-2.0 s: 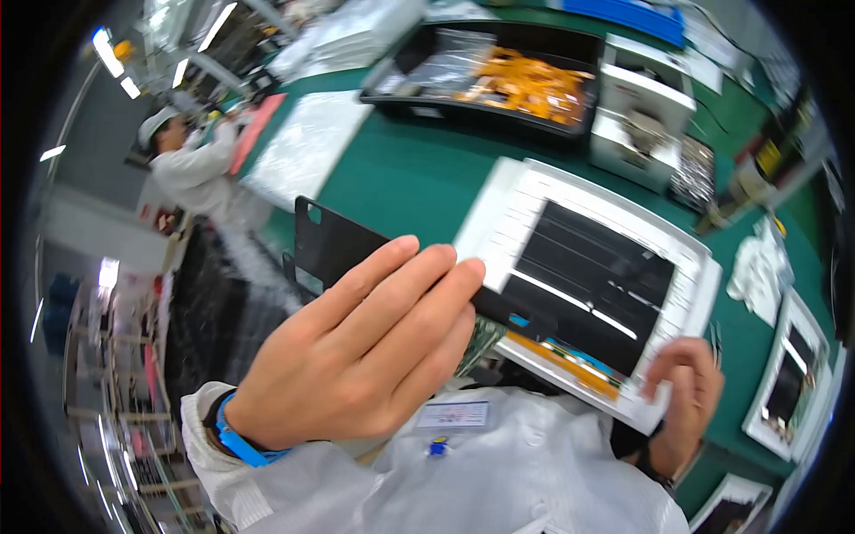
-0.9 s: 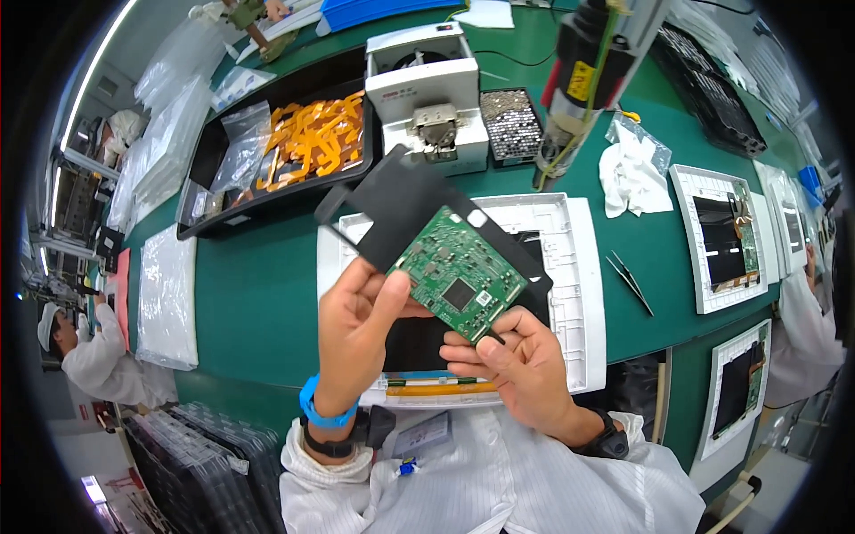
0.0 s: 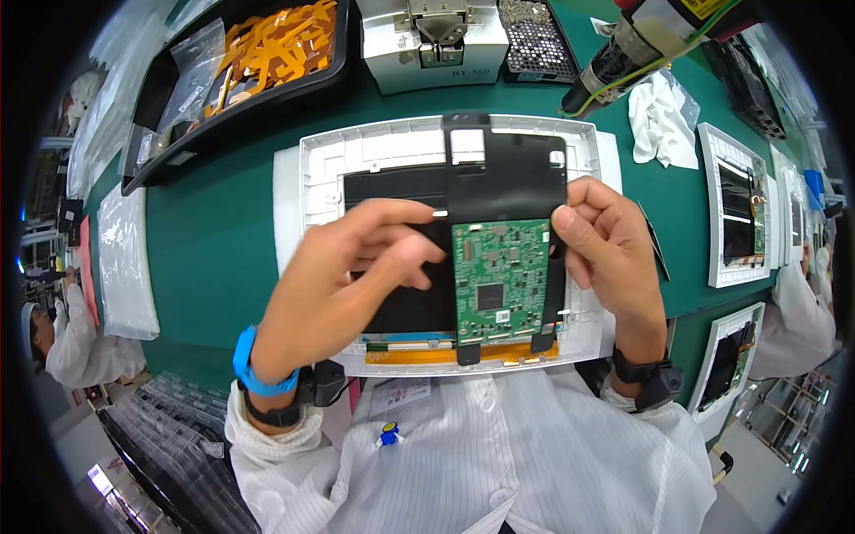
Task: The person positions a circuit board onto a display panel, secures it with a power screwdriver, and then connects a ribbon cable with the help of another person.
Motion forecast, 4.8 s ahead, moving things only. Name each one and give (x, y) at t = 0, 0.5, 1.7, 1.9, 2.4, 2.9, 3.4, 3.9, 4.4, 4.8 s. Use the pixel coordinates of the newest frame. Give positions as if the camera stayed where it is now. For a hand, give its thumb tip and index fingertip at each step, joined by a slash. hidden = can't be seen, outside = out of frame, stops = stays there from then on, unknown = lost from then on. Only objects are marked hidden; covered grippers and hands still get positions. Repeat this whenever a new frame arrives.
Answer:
black bracket with green circuit board: (504, 240) (512, 229) (112, 381) (118, 417) (274, 298) (485, 297) (581, 248) (405, 334) (128, 168) (222, 118)
left hand: (421, 245)/(421, 241) (225, 262)/(297, 222) (109, 387)/(79, 318) (108, 407)/(70, 352) (194, 319)/(211, 283) (433, 309)/(438, 298) (152, 292)/(199, 264) (348, 351)/(353, 308) (68, 260)/(81, 229) (202, 168)/(198, 149)
right hand: (558, 204)/(553, 215) (578, 198)/(566, 200) (355, 430)/(328, 392) (355, 437)/(326, 398) (462, 332)/(449, 330) (548, 254)/(543, 261) (634, 208)/(621, 213) (512, 265)/(498, 281) (309, 444)/(310, 392) (268, 474)/(272, 449)

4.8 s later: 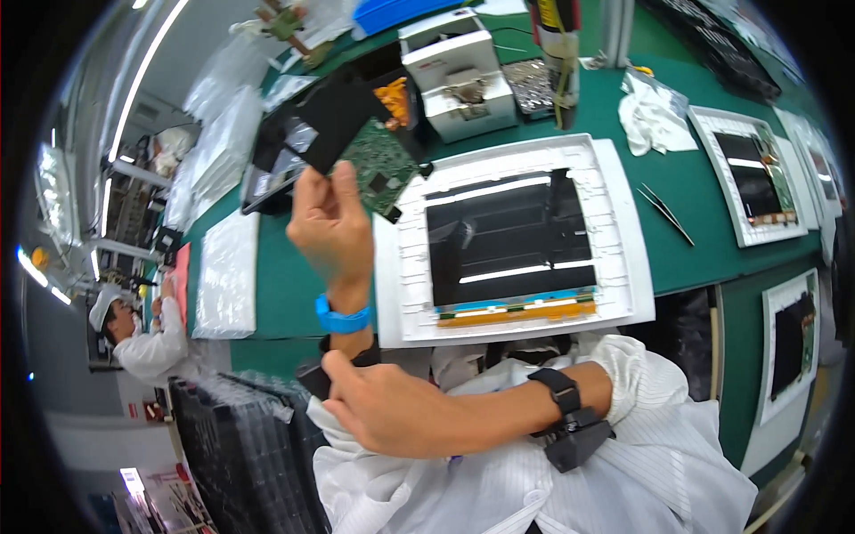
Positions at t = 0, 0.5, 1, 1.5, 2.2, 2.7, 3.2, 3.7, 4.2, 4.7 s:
black bracket with green circuit board: (353, 140) (397, 183) (510, 220) (586, 212) (574, 216) (578, 243) (582, 257) (579, 212) (573, 220) (569, 226)
left hand: (340, 164)/(336, 157) (361, 199)/(360, 185) (486, 224)/(481, 221) (502, 309)/(498, 284) (521, 332)/(519, 324) (523, 285)/(509, 251) (535, 294)/(528, 277) (515, 337)/(516, 325) (520, 334)/(526, 322) (528, 332)/(533, 322)
right hand: (332, 406)/(344, 381) (463, 399)/(434, 377) (553, 196)/(557, 202) (614, 183)/(616, 192) (605, 188)/(610, 201) (612, 213)/(617, 224) (611, 223)/(622, 231) (608, 174)/(607, 181) (601, 181)/(599, 185) (592, 185)/(594, 188)

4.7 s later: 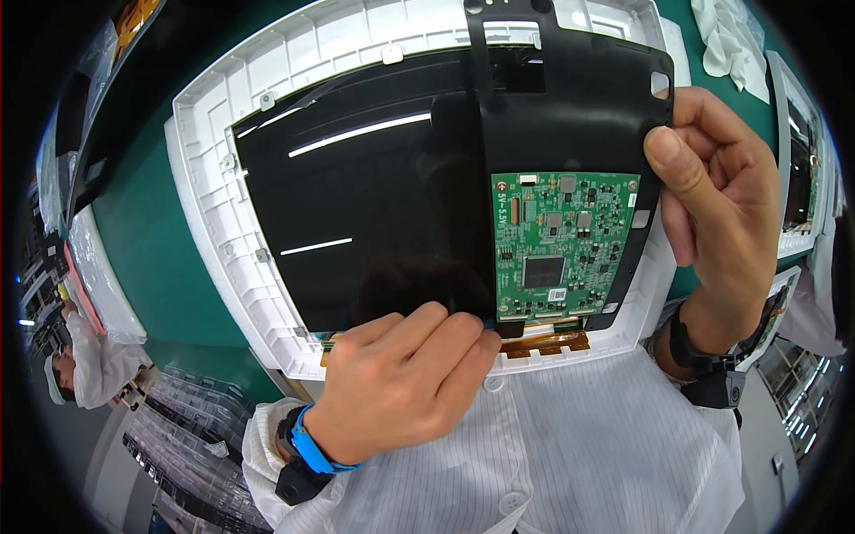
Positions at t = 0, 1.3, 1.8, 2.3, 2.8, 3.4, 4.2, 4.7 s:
black bracket with green circuit board: (569, 176) (579, 199) (581, 191) (574, 187) (573, 188) (573, 186) (559, 178) (555, 175)
left hand: (469, 345)/(477, 341) (464, 357)/(478, 351) (464, 356)/(478, 350) (465, 358)/(482, 350) (460, 362)/(473, 356) (474, 360)/(491, 350) (479, 350)/(486, 351) (480, 349)/(482, 351)
right hand: (654, 122)/(634, 108) (652, 155)/(649, 160) (659, 144)/(643, 137) (655, 139)/(637, 121) (654, 139)/(640, 126) (654, 137)/(639, 118) (637, 127)/(629, 123) (635, 120)/(621, 118)

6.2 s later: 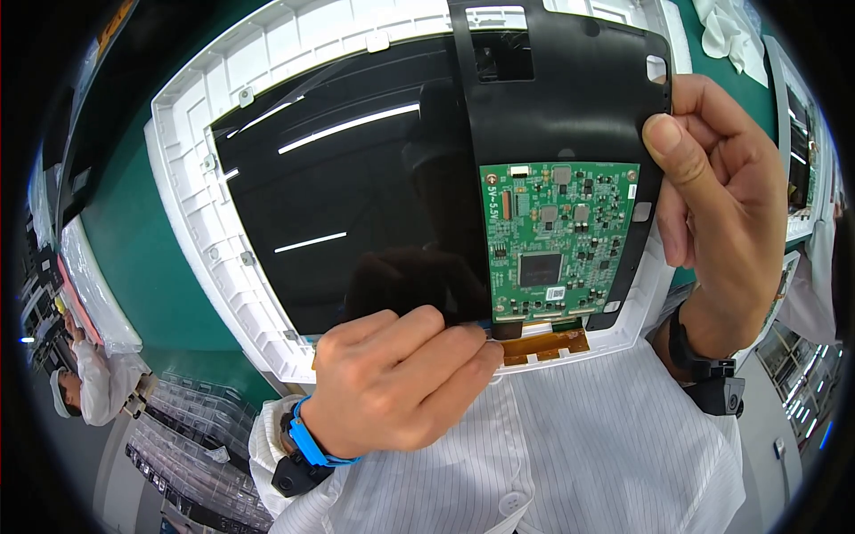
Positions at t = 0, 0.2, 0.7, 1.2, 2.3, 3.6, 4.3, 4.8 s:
black bracket with green circuit board: (561, 166) (565, 169) (562, 173) (574, 182) (568, 173) (576, 178) (565, 173) (554, 195)
right hand: (653, 107)/(637, 101) (654, 115)/(633, 103) (656, 118)/(634, 103) (662, 132)/(640, 123) (657, 118)/(633, 112) (661, 125)/(640, 119) (651, 124)/(644, 118) (623, 154)/(656, 170)

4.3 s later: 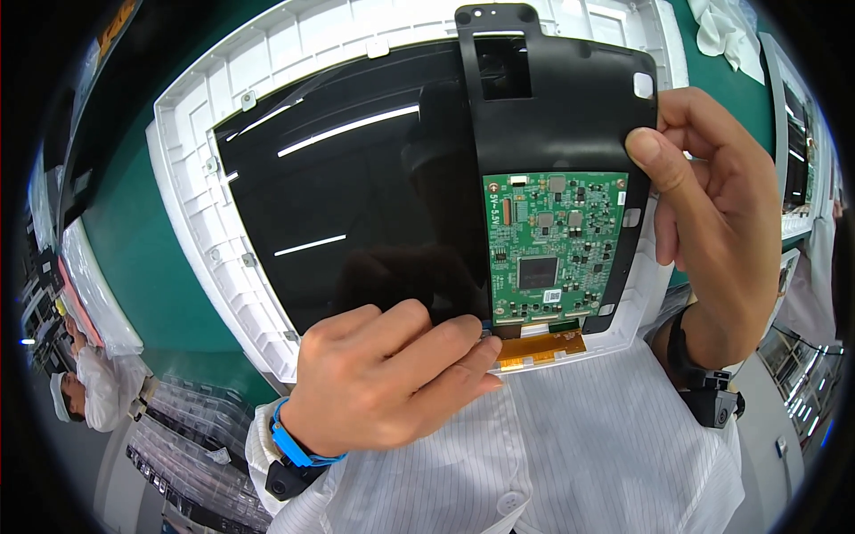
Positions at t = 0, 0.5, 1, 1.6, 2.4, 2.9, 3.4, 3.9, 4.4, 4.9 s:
black bracket with green circuit board: (558, 176) (549, 198) (548, 193) (545, 190) (537, 189) (531, 178) (526, 157) (518, 143) (525, 154) (538, 151)
display panel in white frame: (409, 184) (409, 184) (409, 184) (409, 184) (419, 184) (427, 180) (427, 166) (423, 152) (425, 153) (416, 159)
left hand: (481, 374)/(474, 353) (443, 355)/(457, 285) (417, 230)/(455, 87) (404, 211)/(465, 81) (456, 245)/(515, 109) (469, 224)/(506, 93) (466, 192)/(485, 65) (466, 174)/(479, 56) (469, 186)/(530, 94) (468, 186)/(534, 92)
right hand: (643, 126)/(637, 119) (616, 156)/(649, 171) (607, 157)/(647, 178) (601, 170)/(646, 189) (637, 153)/(666, 191) (632, 239)/(668, 252) (642, 195)/(660, 221) (607, 258)/(652, 229) (600, 255)/(644, 221) (599, 119)/(663, 109)

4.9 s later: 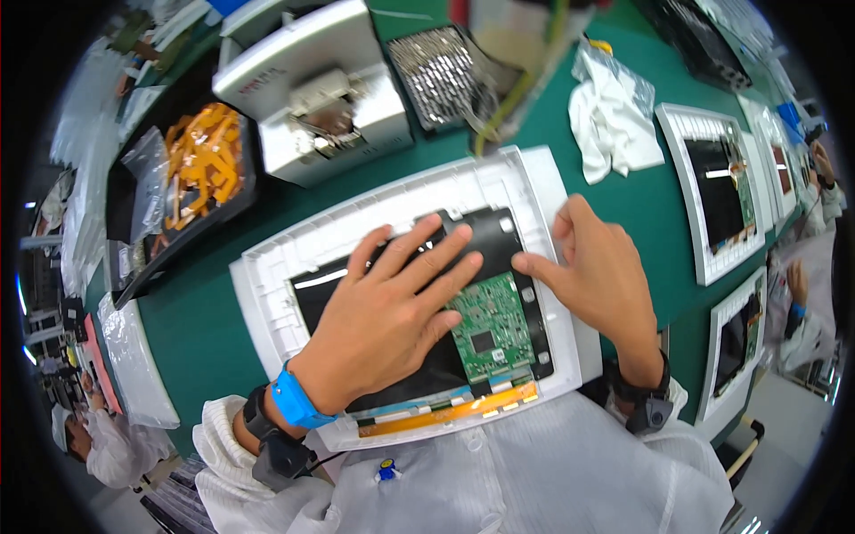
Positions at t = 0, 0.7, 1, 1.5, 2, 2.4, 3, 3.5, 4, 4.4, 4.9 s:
black and red power screwdriver: (518, 47) (631, 34) (672, 74) (629, 5) (627, 18) (642, 19) (637, 20) (659, 23) (594, 180) (589, 173) (573, 170)
left hand: (446, 320)/(476, 260) (429, 319)/(450, 256) (428, 322)/(453, 262) (428, 322)/(450, 264) (421, 325)/(448, 269) (421, 322)/(445, 269) unknown
right hand: (524, 262)/(567, 239) (483, 65)/(473, 12) outside outside outside outside outside outside (415, 103)/(435, 34) (402, 109)/(429, 58) (374, 124)/(390, 64)

